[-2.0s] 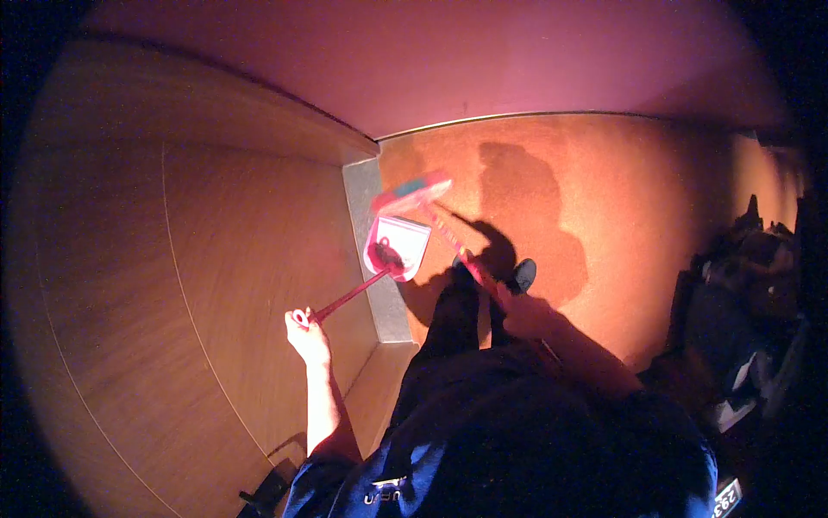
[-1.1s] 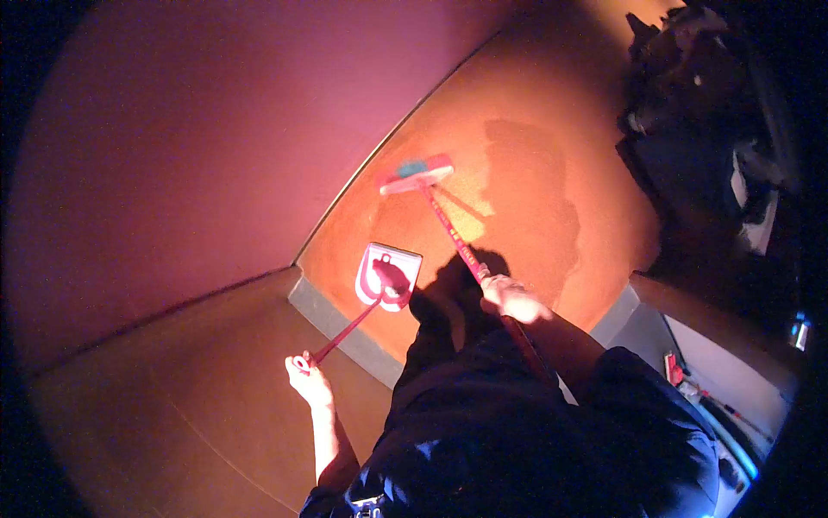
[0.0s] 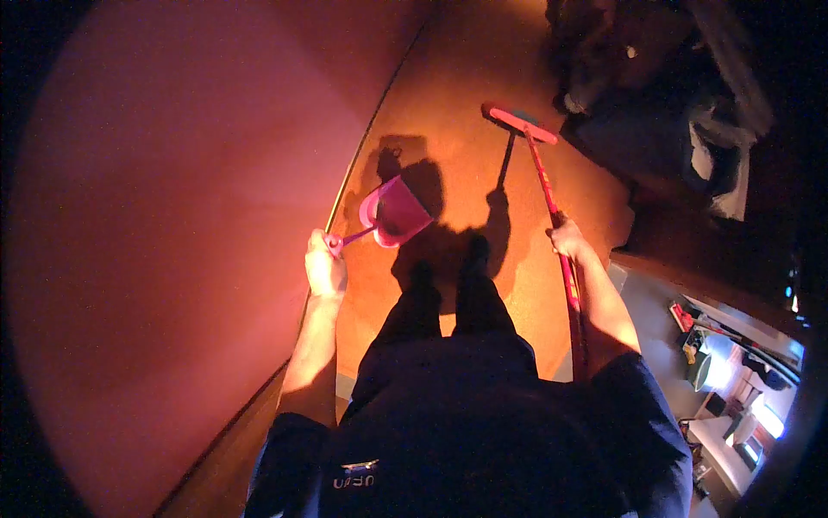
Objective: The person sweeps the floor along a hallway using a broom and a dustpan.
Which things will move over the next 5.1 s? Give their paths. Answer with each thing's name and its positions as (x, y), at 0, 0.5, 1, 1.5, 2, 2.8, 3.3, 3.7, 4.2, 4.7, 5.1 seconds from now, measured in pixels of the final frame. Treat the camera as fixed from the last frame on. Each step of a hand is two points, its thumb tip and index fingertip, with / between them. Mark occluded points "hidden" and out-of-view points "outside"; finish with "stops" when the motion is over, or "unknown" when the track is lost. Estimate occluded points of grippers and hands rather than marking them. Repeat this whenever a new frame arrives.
pink long-handled dustpan: (395, 212) (423, 203) (413, 183) (424, 137) (431, 149) (435, 146) (435, 150) (425, 147) (420, 154) (365, 146) (333, 146)
red broom with red and teal bristles: (554, 214) (484, 240) (543, 214) (549, 176) (512, 229) (543, 226) (521, 243) (534, 192) (497, 222) (412, 263) (461, 256)
left hand: (332, 239)/(330, 236) (336, 242)/(331, 247) (339, 233)/(334, 239) (342, 169)/(335, 171) (345, 175)/(339, 176) (346, 172)/(339, 171) (348, 169)/(339, 171) (344, 169)/(342, 165) (342, 166)/(337, 163) (345, 152)/(334, 141) (308, 154)/(302, 142)
right hand: (542, 226)/(541, 225) (529, 290)/(521, 267) (524, 253)/(530, 244) (557, 193)/(556, 195) (553, 291)/(539, 255) (579, 287)/(576, 252) (540, 317)/(530, 282) (533, 232)/(530, 219) (529, 268)/(528, 235) (426, 343)/(434, 310) (427, 305)/(441, 294)

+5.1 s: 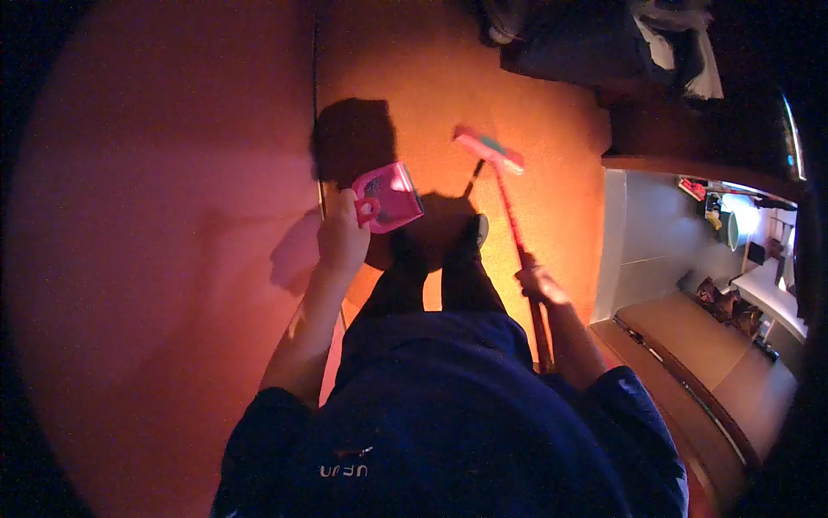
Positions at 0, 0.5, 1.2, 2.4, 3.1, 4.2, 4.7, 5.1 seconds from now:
pink long-handled dustpan: (387, 197) (384, 192) (396, 178) (520, 229) (475, 232) (441, 181) (426, 173) (414, 159)
red broom with red and teal bristles: (515, 233) (513, 261) (534, 301) (499, 298) (465, 351) (466, 313) (419, 259) (411, 247)
left hand: (365, 214)/(354, 205) (346, 205)/(335, 201) (355, 191)/(348, 188) (460, 208)/(453, 211) (428, 205)/(426, 199) (390, 134)/(389, 125) (376, 123)/(371, 120) (363, 122)/(358, 122)
right hand: (506, 285)/(510, 270) (524, 319)/(532, 303) (533, 342)/(536, 331) (505, 362)/(503, 341) (433, 375)/(441, 361) (436, 358)/(452, 343) (406, 317)/(425, 299) (387, 294)/(397, 279)

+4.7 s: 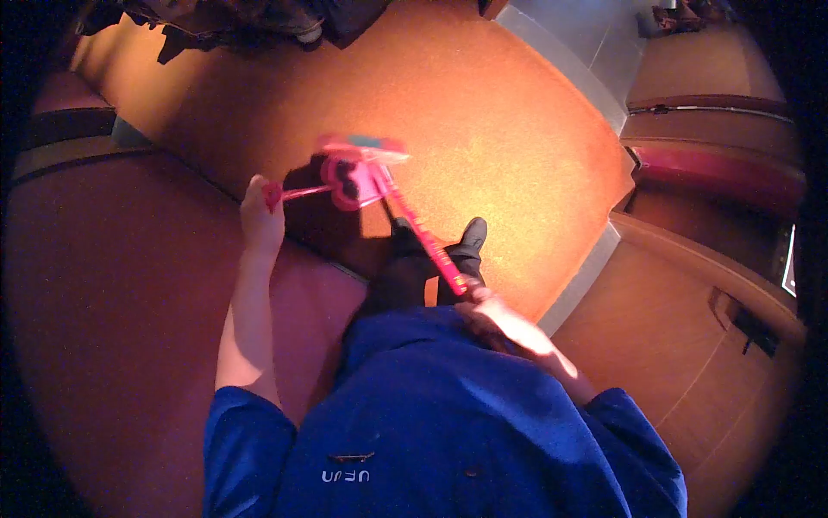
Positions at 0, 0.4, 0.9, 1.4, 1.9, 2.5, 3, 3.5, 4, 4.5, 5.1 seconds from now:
pink long-handled dustpan: (354, 179) (333, 179) (334, 183) (355, 185) (417, 211) (461, 198) (539, 174) (544, 174) (568, 177) (601, 188) (605, 175)
red broom with red and teal bristles: (430, 243) (413, 240) (415, 206) (471, 221) (493, 252) (517, 256) (545, 254) (590, 279) (593, 303) (552, 292) (603, 338)
left hand: (270, 191)/(264, 195) (263, 201)/(259, 206) (260, 210)/(257, 216) (289, 243)/(285, 244) (337, 264)/(336, 268) (364, 239)/(357, 245) (470, 179)/(466, 185) (473, 174)/(471, 173) (503, 168)/(505, 164) (550, 165)/(541, 166) (569, 162)/(568, 163)
right hand: (468, 300)/(468, 270) (434, 299)/(430, 276) (434, 255)/(431, 248) (491, 288)/(490, 258) (515, 305)/(515, 280) (545, 316)/(544, 290) (551, 319)/(546, 295) (575, 324)/(577, 310) (587, 356)/(588, 345) (554, 376)/(564, 348) (573, 407)/(575, 402)

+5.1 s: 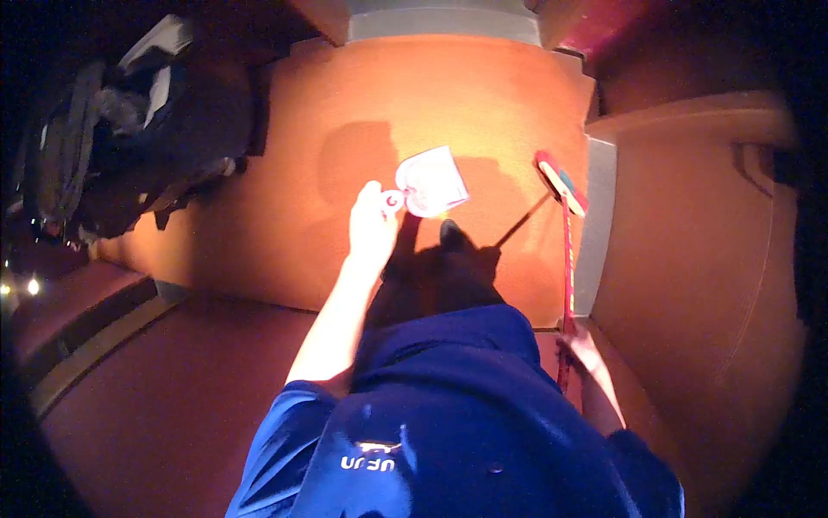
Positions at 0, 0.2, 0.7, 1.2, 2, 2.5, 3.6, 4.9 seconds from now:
pink long-handled dustpan: (431, 181) (434, 188) (366, 203) (267, 229) (188, 170) (175, 127) (177, 196) (222, 73)
red broom with red and teal bristles: (569, 273) (574, 272) (557, 160) (469, 210) (427, 240) (290, 175) (260, 220) (408, 101)
left hand: (394, 196)/(391, 199) (389, 197)/(388, 201) (278, 229)/(273, 235) (209, 276)/(207, 281) (161, 196)/(159, 191) (156, 144)/(154, 140) (148, 215)/(147, 216) (182, 110)/(181, 114)
right hand: (559, 343)/(565, 337) (566, 345)/(571, 342) (585, 217)/(595, 212) (513, 268)/(524, 268) (449, 317)/(458, 291) (272, 252)/(301, 236) (263, 277)/(274, 254) (405, 162)/(405, 134)

